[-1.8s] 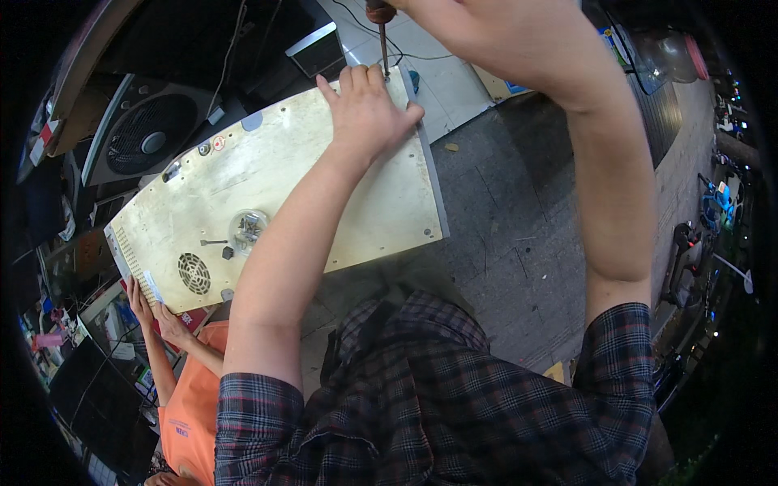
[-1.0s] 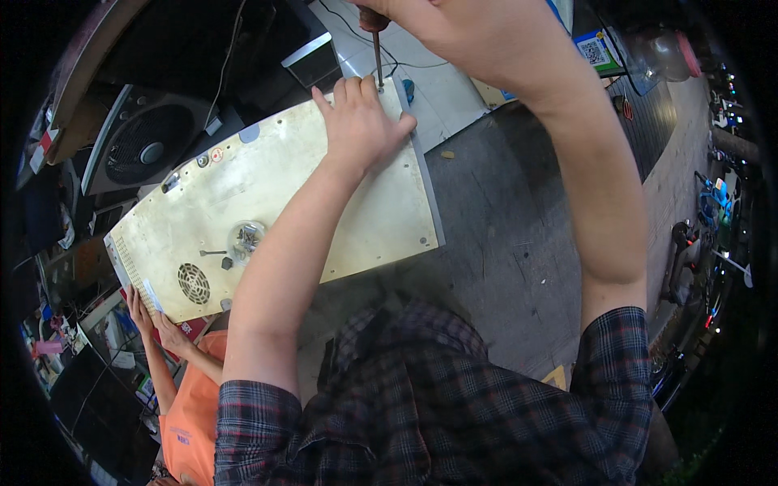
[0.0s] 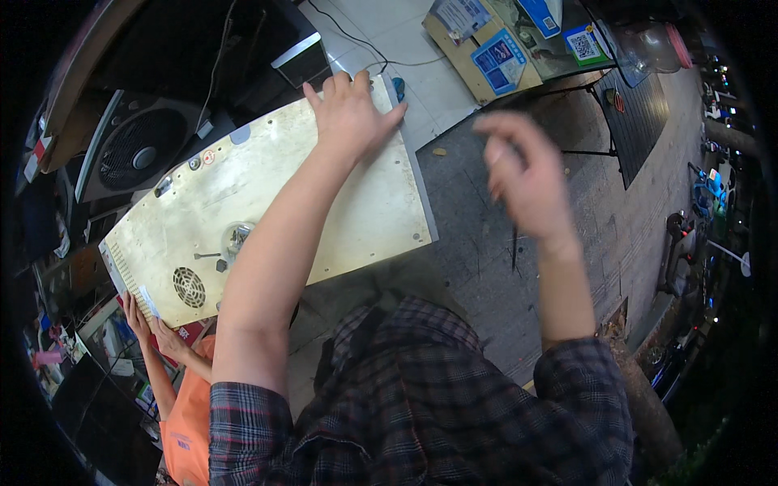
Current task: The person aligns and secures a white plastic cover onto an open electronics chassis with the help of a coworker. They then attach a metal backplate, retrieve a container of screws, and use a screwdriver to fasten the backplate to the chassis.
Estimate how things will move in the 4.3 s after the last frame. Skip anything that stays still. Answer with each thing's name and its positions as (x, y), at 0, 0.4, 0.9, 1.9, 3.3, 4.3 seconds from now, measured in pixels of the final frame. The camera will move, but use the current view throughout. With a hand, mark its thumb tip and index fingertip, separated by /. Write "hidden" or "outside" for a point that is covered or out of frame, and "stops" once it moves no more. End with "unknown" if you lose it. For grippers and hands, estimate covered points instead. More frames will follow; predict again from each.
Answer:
long screwdriver with black and red handle: (515, 213) hidden hidden hidden (275, 278) (193, 333)
left hand: (403, 109)/(361, 72) (402, 106)/(369, 69) (399, 103)/(368, 72) (418, 121)/(381, 71) (269, 250)/(283, 236) (247, 257)/(261, 233)
right hand: (489, 150)/(484, 132) (406, 262)/(435, 217) (403, 262)/(436, 216) (404, 253)/(434, 202) (230, 359)/(236, 330) (202, 441)/(210, 382)

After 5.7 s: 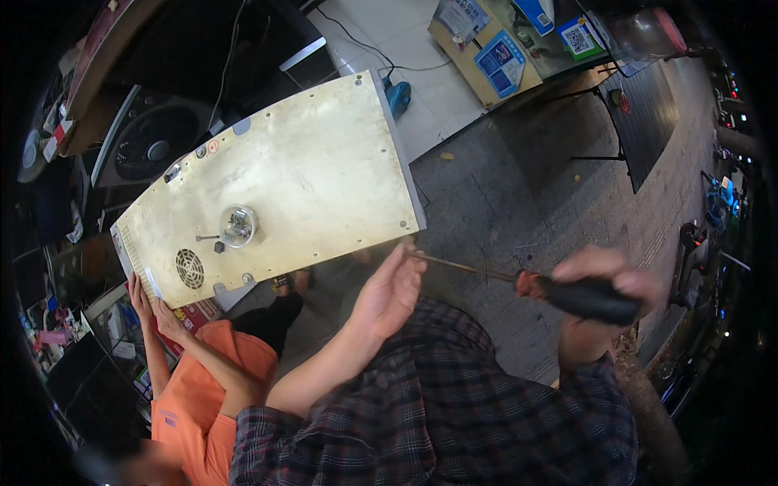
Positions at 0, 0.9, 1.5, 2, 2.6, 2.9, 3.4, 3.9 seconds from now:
long screwdriver with black and red handle: (525, 283) (468, 297) (519, 236) (482, 253) (471, 214) (445, 210) (457, 222) (498, 228)
small clear round container of screws: (238, 225) (238, 225) (238, 225) (244, 230) (199, 240) (210, 258) (270, 245) (270, 239)
small metal screw: (410, 253) (399, 226) (336, 230) (286, 253) (275, 236) (260, 243) (278, 237) (328, 223)
left hand: (395, 250)/(408, 248) (404, 243)/(423, 231) (301, 260)/(250, 241) (264, 237)/(224, 207) (221, 244)/(168, 223) (229, 265)/(179, 246) (290, 254)/(245, 225) (288, 247)/(244, 219)
right hand: (580, 337)/(614, 273) (476, 362)/(494, 347) (608, 258)/(612, 210) (592, 269)/(601, 206) (589, 222)/(592, 160) (556, 211)/(555, 147) (566, 231)/(578, 174) (581, 237)/(594, 195)

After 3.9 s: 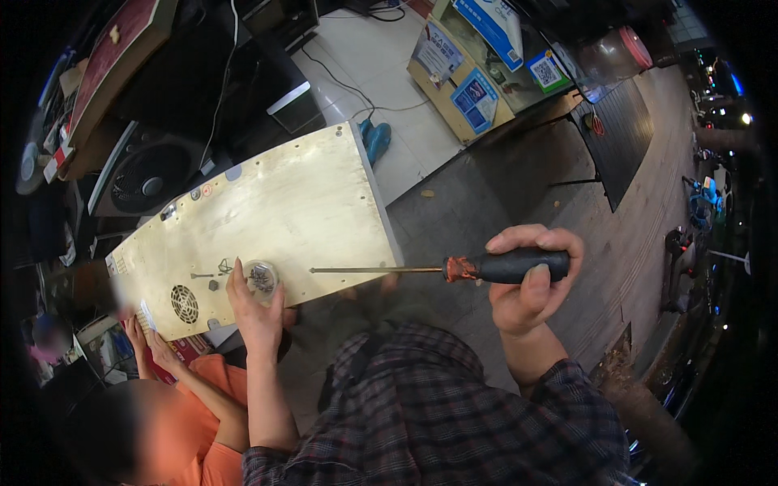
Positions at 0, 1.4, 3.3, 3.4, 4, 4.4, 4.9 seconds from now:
long screwdriver with black and red handle: (457, 269) (392, 288) (438, 311) (436, 312) (401, 264) (384, 105) (362, 100)
small clear round container of screws: (261, 279) (267, 276) (267, 276) (268, 275) (281, 287) (269, 265) (270, 266)
small metal screw: (312, 270) (249, 328) hidden hidden hidden (315, 137) (302, 136)
left hand: (277, 287)/(237, 260) (263, 320)/(273, 306) (281, 284)/(242, 254) (284, 284)/(247, 251) (294, 298)/(262, 262) (287, 275)/(249, 242) (288, 276)/(247, 244)
right hand: (531, 271)/(544, 232) (463, 293)/(468, 235) (489, 292)/(491, 257) (486, 294)/(488, 259) (392, 273)/(397, 248) (415, 78)/(437, 58) (384, 70)/(407, 51)

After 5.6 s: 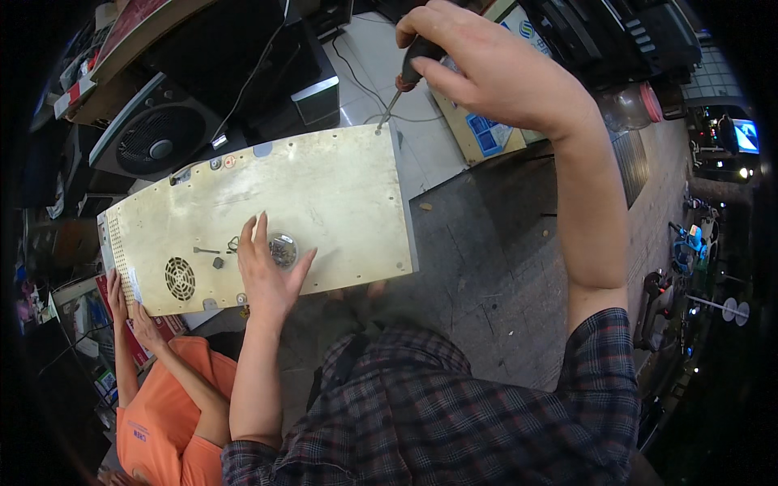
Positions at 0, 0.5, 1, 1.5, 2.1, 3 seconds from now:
long screwdriver with black and red handle: (404, 83) (408, 78) (394, 89) (393, 79) (390, 99) (394, 94)
left hand: (300, 251)/(264, 214) (370, 135)/(370, 120) stops

